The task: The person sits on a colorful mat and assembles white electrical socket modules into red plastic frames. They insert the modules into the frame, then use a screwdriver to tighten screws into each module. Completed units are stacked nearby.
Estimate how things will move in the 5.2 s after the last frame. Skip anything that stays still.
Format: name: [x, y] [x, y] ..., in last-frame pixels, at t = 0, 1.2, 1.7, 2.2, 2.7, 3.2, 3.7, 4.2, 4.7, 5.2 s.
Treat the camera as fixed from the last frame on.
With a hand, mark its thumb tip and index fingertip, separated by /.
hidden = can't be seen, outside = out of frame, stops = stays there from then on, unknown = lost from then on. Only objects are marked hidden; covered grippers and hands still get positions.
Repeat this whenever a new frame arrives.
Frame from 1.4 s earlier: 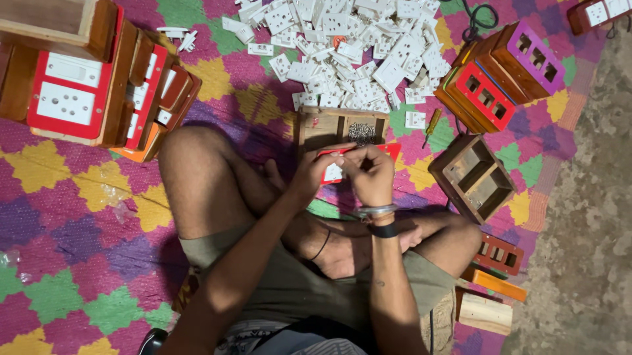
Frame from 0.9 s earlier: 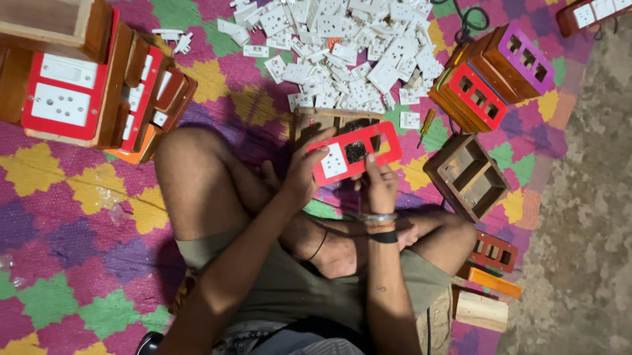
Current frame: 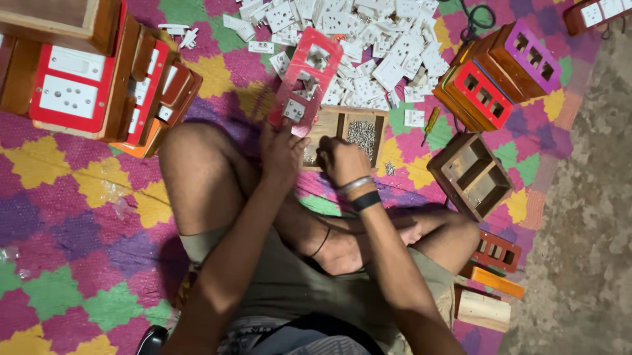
red plastic frame with white socket: [306, 82] [333, 97] [330, 97] [324, 95] [319, 93] [314, 94] [294, 86] [300, 86] [342, 107] [349, 111]
left hand: [289, 117]/[285, 107] [310, 127]/[306, 108] [308, 124]/[308, 112] [304, 126]/[300, 115] [299, 121]/[296, 110] [297, 124]/[295, 113] [280, 117]/[278, 107] [285, 118]/[283, 107] [313, 133]/[313, 114] [320, 138]/[320, 116]
right hand: [322, 153]/[326, 148] [335, 129]/[331, 128] [330, 128]/[329, 128] [317, 133]/[321, 131] [323, 144]/[322, 129] [337, 129]/[323, 122] [304, 152]/[312, 145] [305, 147]/[307, 143] [343, 132]/[343, 128] [339, 131]/[337, 126]

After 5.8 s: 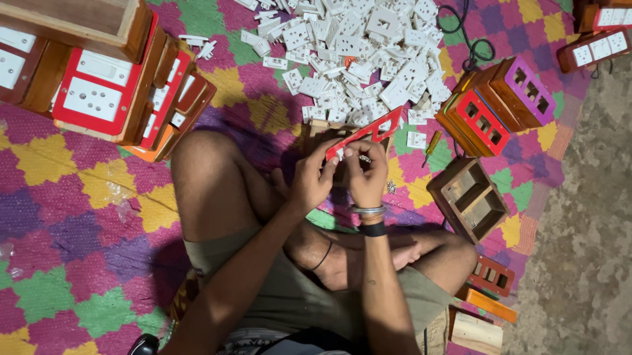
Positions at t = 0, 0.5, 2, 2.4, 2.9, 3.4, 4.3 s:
red plastic frame with white socket: [363, 136] [365, 139] [367, 137] [303, 104] [308, 100] [343, 135] [327, 119]
white switch module: hidden hidden hidden hidden [365, 68] [348, 155] [320, 123]
left hand: [336, 156]/[338, 138] [335, 162]/[338, 144] [321, 151]/[324, 124] [259, 110]/[283, 100] [268, 101]/[290, 92] [306, 130]/[327, 126] [285, 111]/[304, 107]
right hand: [349, 151]/[351, 149] [357, 146]/[359, 151] [383, 145]/[379, 144] [376, 68]/[376, 77] [365, 73]/[370, 66] [361, 158]/[360, 142] [373, 85]/[375, 88]

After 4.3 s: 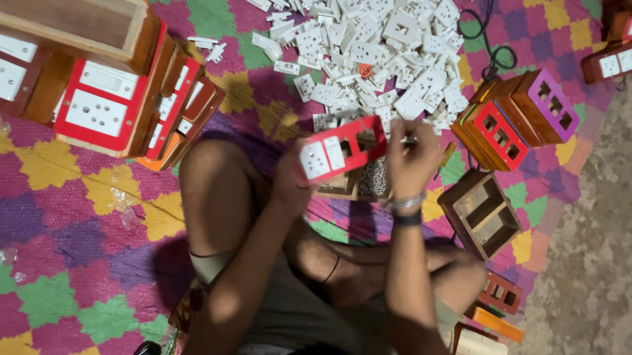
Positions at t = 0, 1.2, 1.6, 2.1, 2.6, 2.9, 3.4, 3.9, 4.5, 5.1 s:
red plastic frame with white socket: [342, 150] [353, 179] [354, 181] [354, 181] [354, 182] [350, 173] [357, 180] [360, 183] [361, 189] [362, 190]
white switch module: [334, 153] [346, 182] [348, 183] [349, 183] [349, 183] [344, 174] [351, 182] [353, 185] [356, 190] [355, 191]
white switch module: hidden [382, 186] [368, 178] [362, 179] [362, 179] [357, 171] [364, 179] [367, 182] [370, 187] [368, 188]
left hand: [297, 140]/[317, 135] [312, 166]/[327, 159] [315, 169]/[333, 161] [316, 168]/[335, 161] [318, 166]/[337, 161] [311, 158]/[328, 155] [319, 165]/[339, 159] [321, 167]/[341, 161] [326, 175]/[344, 169] [323, 173]/[344, 168]
right hand: [394, 120]/[396, 123] [369, 181]/[385, 177] [379, 185]/[379, 184] [369, 186]/[373, 189] [371, 186]/[376, 184] [384, 187]/[384, 187] [366, 191]/[375, 185] [380, 190]/[385, 186] [374, 206]/[372, 198] [374, 203]/[380, 197]

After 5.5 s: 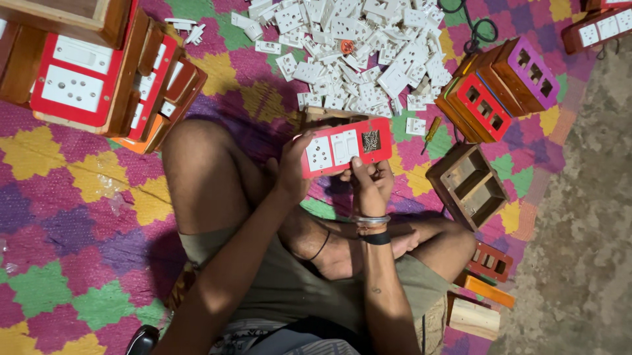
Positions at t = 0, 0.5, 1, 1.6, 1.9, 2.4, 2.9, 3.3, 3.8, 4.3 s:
red plastic frame with white socket: [346, 148] [349, 149] [361, 154] [341, 151] [342, 152] [341, 159] [350, 177] [350, 178] [352, 179] [329, 146]
white switch module: [339, 149] [341, 152] [353, 159] [330, 156] [332, 157] [335, 162] [345, 178] [346, 179] [347, 180] [322, 150]
white switch module: [352, 145] [354, 148] [364, 155] [341, 150] [344, 152] [345, 158] [354, 175] [356, 176] [358, 178] [333, 144]
left hand: [307, 136]/[324, 130] [309, 136]/[322, 132] [347, 178]/[328, 131] [333, 173]/[319, 135] [334, 178]/[323, 133] [329, 179]/[327, 137] [333, 192]/[342, 151] [335, 195]/[345, 151] [333, 195]/[346, 153] [321, 168]/[311, 126]
right hand: [356, 159]/[362, 154] [357, 161]/[364, 154] [385, 159]/[377, 156] [355, 160]/[364, 152] [367, 151]/[373, 153] [396, 157]/[395, 155] [363, 164]/[361, 162] [360, 163]/[361, 164] [359, 165]/[364, 161] [354, 160]/[363, 155]

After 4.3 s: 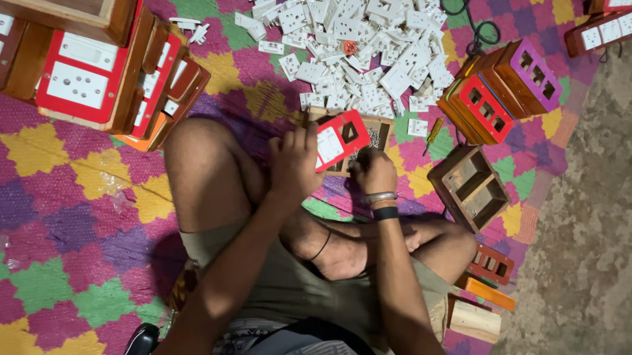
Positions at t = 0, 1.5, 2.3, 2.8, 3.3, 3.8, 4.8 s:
red plastic frame with white socket: [331, 144] [340, 159] [346, 178] [344, 181] [331, 139] [340, 141] [343, 150]
white switch module: [324, 148] [334, 161] hidden hidden [321, 143] [332, 145] [336, 154]
white switch module: [335, 142] [345, 157] [348, 176] [346, 180] [332, 137] [342, 139] [346, 148]
left hand: [322, 167]/[313, 124] [325, 181]/[328, 136] [331, 188]/[343, 145] [330, 188]/[344, 150] [328, 163]/[311, 125] [336, 164]/[321, 123] [335, 177]/[329, 131]
right hand: [356, 160]/[365, 155] [386, 166]/[388, 173] [352, 162]/[352, 160] [350, 165]/[354, 163] [379, 142]/[382, 142] [363, 153]/[368, 151] [351, 169]/[348, 164]

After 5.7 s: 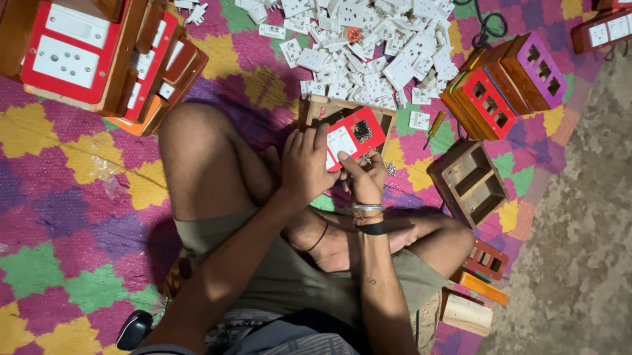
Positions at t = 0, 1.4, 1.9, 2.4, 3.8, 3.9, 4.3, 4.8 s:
red plastic frame with white socket: [345, 143] [346, 140] [360, 150] [306, 94] [311, 96] [310, 97] [310, 96] [322, 106]
white switch module: [335, 146] [336, 144] [350, 150] [302, 104] [310, 103] [309, 105] [309, 103] [321, 113]
white switch module: [346, 140] [347, 138] [361, 143] [307, 94] [314, 94] [313, 95] [313, 94] [326, 104]
left hand: [339, 167]/[326, 123] [338, 165]/[324, 121] [357, 190]/[373, 149] [288, 115]/[302, 102] [302, 121]/[305, 101] [293, 117]/[304, 102] [285, 107]/[302, 101] [296, 115]/[313, 111]
right hand: [343, 155]/[358, 151] [351, 153]/[354, 154] [387, 139]/[384, 150] [335, 142]/[332, 137] [312, 141]/[318, 138] [312, 141]/[317, 141] [326, 132]/[330, 127] [341, 109]/[352, 115]

